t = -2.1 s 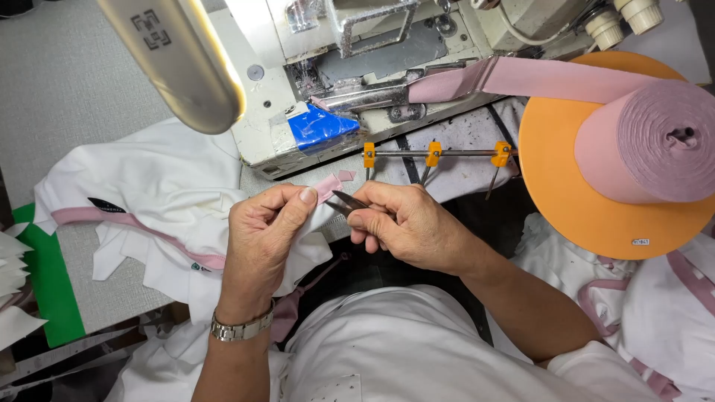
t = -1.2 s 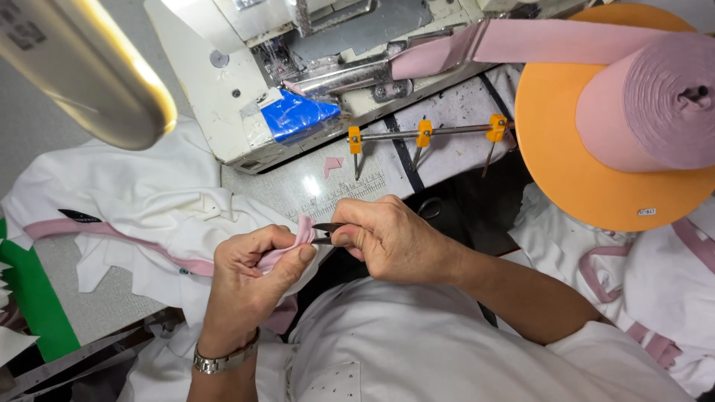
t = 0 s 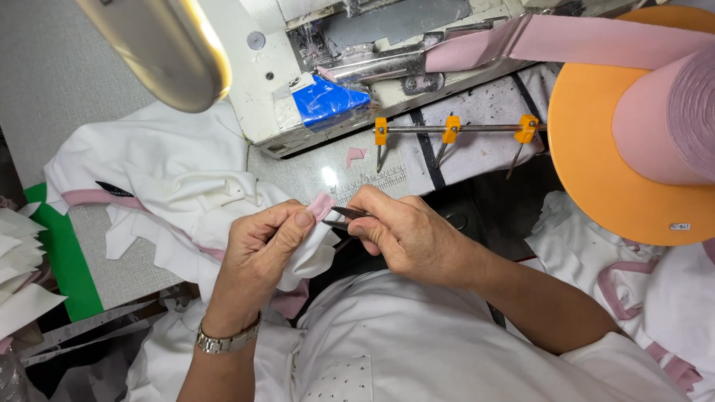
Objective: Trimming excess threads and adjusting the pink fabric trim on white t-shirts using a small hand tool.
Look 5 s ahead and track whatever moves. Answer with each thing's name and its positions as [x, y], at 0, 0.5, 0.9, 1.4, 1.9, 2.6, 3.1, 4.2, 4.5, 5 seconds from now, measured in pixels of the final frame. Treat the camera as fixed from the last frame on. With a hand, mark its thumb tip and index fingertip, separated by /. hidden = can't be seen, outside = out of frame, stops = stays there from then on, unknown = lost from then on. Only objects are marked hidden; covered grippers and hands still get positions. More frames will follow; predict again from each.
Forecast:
white printed t-shirt with pink trim: [179, 192] [183, 190] [195, 188] [206, 192] [191, 199] [189, 192] [195, 191] [208, 194] [210, 192] [186, 184]
small dark scissors with green handle: [349, 218] [347, 219] [350, 234] [342, 256] [420, 214] [351, 244] [355, 238] [360, 273] [371, 246] [360, 225]
left hand: [302, 214]/[319, 236] [322, 226]/[325, 241] [328, 248]/[307, 273] [325, 277]/[312, 296] [306, 270]/[311, 253] [306, 233]/[323, 244] [309, 228]/[324, 249] [341, 291]/[338, 294] [336, 293]/[344, 293] [325, 260]/[317, 278]
right hand: [350, 221]/[356, 232] [352, 219]/[360, 228] [350, 238]/[361, 240] [343, 253]/[357, 259] [414, 209]/[399, 215] [354, 255]/[362, 266] [354, 248]/[361, 258] [357, 279]/[375, 287] [366, 257]/[372, 268] [349, 261]/[326, 215]

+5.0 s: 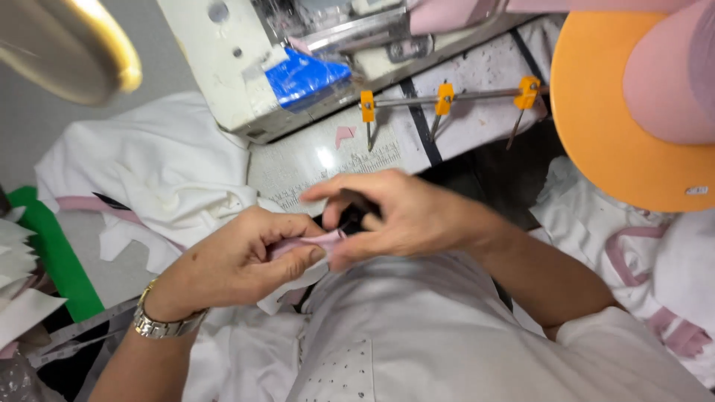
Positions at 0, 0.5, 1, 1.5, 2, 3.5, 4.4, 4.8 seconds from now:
white printed t-shirt with pink trim: [168, 184] [54, 196] [142, 184] [158, 177] [166, 176] [172, 175] stops
small dark scissors with green handle: [355, 214] [350, 187] [362, 187] [390, 191] [359, 201] [329, 194] [368, 160] [393, 195]
right hand: [345, 254]/[320, 206] [259, 247]/[248, 240] [303, 228]/[289, 225] [303, 212]/[296, 202] [320, 196]/[322, 202] [326, 204]/[316, 203] [366, 181]/[361, 184] [314, 217]/[303, 211]

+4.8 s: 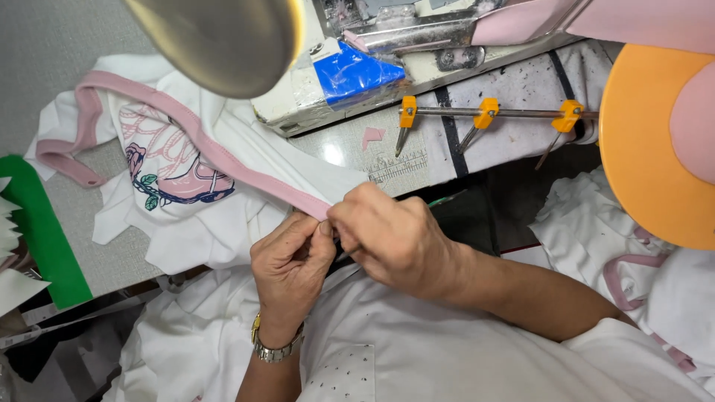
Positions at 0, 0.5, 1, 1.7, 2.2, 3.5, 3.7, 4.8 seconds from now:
white printed t-shirt with pink trim: [192, 168] [192, 165] [192, 163] [206, 171] [199, 173] [201, 172] [206, 169] [206, 179]
small dark scissors with green handle: [433, 205] [379, 233] [368, 202] [449, 167] [368, 213] [400, 222] [402, 214] [366, 206]
left hand: [324, 223]/[329, 234] [323, 206]/[333, 212] [320, 196]/[332, 189] [332, 212]/[340, 201] [323, 213]/[329, 199] [332, 216]/[340, 208] [340, 213]/[347, 208] [338, 211]/[340, 201]
right hand: [346, 221]/[334, 213] [341, 222]/[337, 227] [366, 202]/[354, 213] [426, 142]/[414, 150] [362, 219]/[343, 212] [356, 226]/[358, 226] [357, 228]/[361, 228] [369, 213]/[356, 213]

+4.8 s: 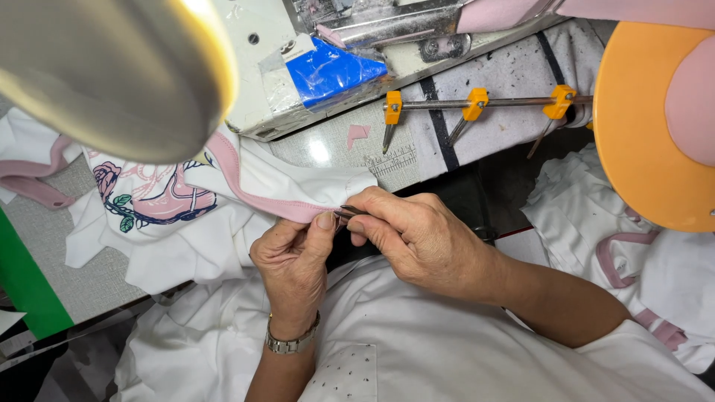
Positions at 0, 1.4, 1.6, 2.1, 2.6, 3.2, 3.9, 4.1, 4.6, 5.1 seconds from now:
small dark scissors with green handle: [355, 214] [399, 216] [404, 231] [377, 227] [362, 211] [411, 209] [418, 236] [383, 244] [371, 211] [374, 217]
left hand: [327, 217]/[328, 207] [335, 223]/[336, 212] [338, 216]/[340, 212] [316, 207]/[325, 202] [326, 213]/[322, 199] [325, 224]/[325, 212] [319, 213]/[324, 204] [326, 215]/[325, 214] [326, 220]/[328, 212] [336, 222]/[334, 215]
right hand: [358, 222]/[345, 221] [352, 233]/[360, 237] [352, 254]/[358, 254] [364, 222]/[356, 249] [356, 214]/[344, 223] [371, 217]/[368, 222] [361, 253]/[357, 255] [353, 252]/[340, 239] [362, 218]/[348, 215] [355, 222]/[347, 221]

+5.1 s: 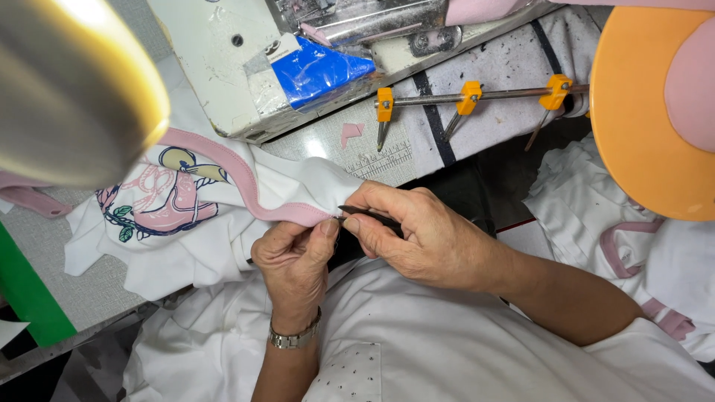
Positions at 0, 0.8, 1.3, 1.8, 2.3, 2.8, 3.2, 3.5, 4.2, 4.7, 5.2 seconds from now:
white printed t-shirt with pink trim: [181, 201] [174, 203] [179, 201] [143, 214] [135, 212] [140, 214] [146, 213] [153, 211] [176, 212] [182, 204] [171, 216]
small dark scissors with green handle: [369, 217] [387, 234] [406, 216] [369, 233] [388, 147] [352, 186] [348, 178] [345, 178] [319, 203] [332, 205] [326, 222]
left hand: [331, 222]/[329, 216] [330, 229]/[326, 218] [326, 221]/[328, 213] [317, 219]/[313, 191] [297, 192]/[305, 201] [288, 161]/[305, 188] [284, 161]/[302, 191] [291, 168]/[309, 188] [302, 226]/[293, 237] [268, 231]/[268, 215] [275, 217]/[287, 225]
right hand: [350, 223]/[341, 222] [346, 236]/[352, 224] [358, 219]/[356, 223] [340, 215]/[311, 188] [346, 151]/[338, 155] [350, 197]/[346, 214] [346, 189]/[340, 198] [344, 182]/[343, 197] [324, 193]/[320, 212] [347, 210]/[351, 231] [336, 230]/[341, 233]

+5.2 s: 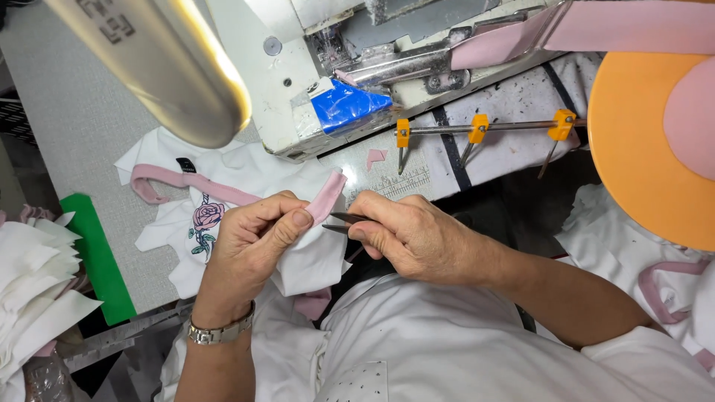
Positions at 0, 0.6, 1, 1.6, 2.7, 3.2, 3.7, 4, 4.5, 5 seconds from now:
white printed t-shirt with pink trim: [229, 207] [234, 204] [233, 202] [237, 202] [234, 228] [201, 202] [228, 201] stops
small dark scissors with green handle: [349, 222] [352, 212] [352, 213] [349, 222] [385, 204] [394, 202] [428, 220] [417, 216] [389, 219] [376, 255]
left hand: [307, 215]/[316, 223] [311, 214]/[321, 220] [319, 220]/[323, 223] [332, 241]/[320, 247] [210, 220]/[232, 212] [271, 261]/[298, 254] [318, 217]/[325, 204] [328, 223]/[326, 203] [337, 233]/[327, 207] [334, 209]/[340, 209]
right hand: [356, 229]/[361, 232] [358, 223]/[357, 222] [359, 221]/[360, 221] [354, 226]/[359, 222] [329, 211]/[322, 199] [332, 236]/[328, 241] [357, 235]/[348, 231] [335, 227]/[327, 220] [351, 216]/[354, 226] [347, 255]/[344, 248]

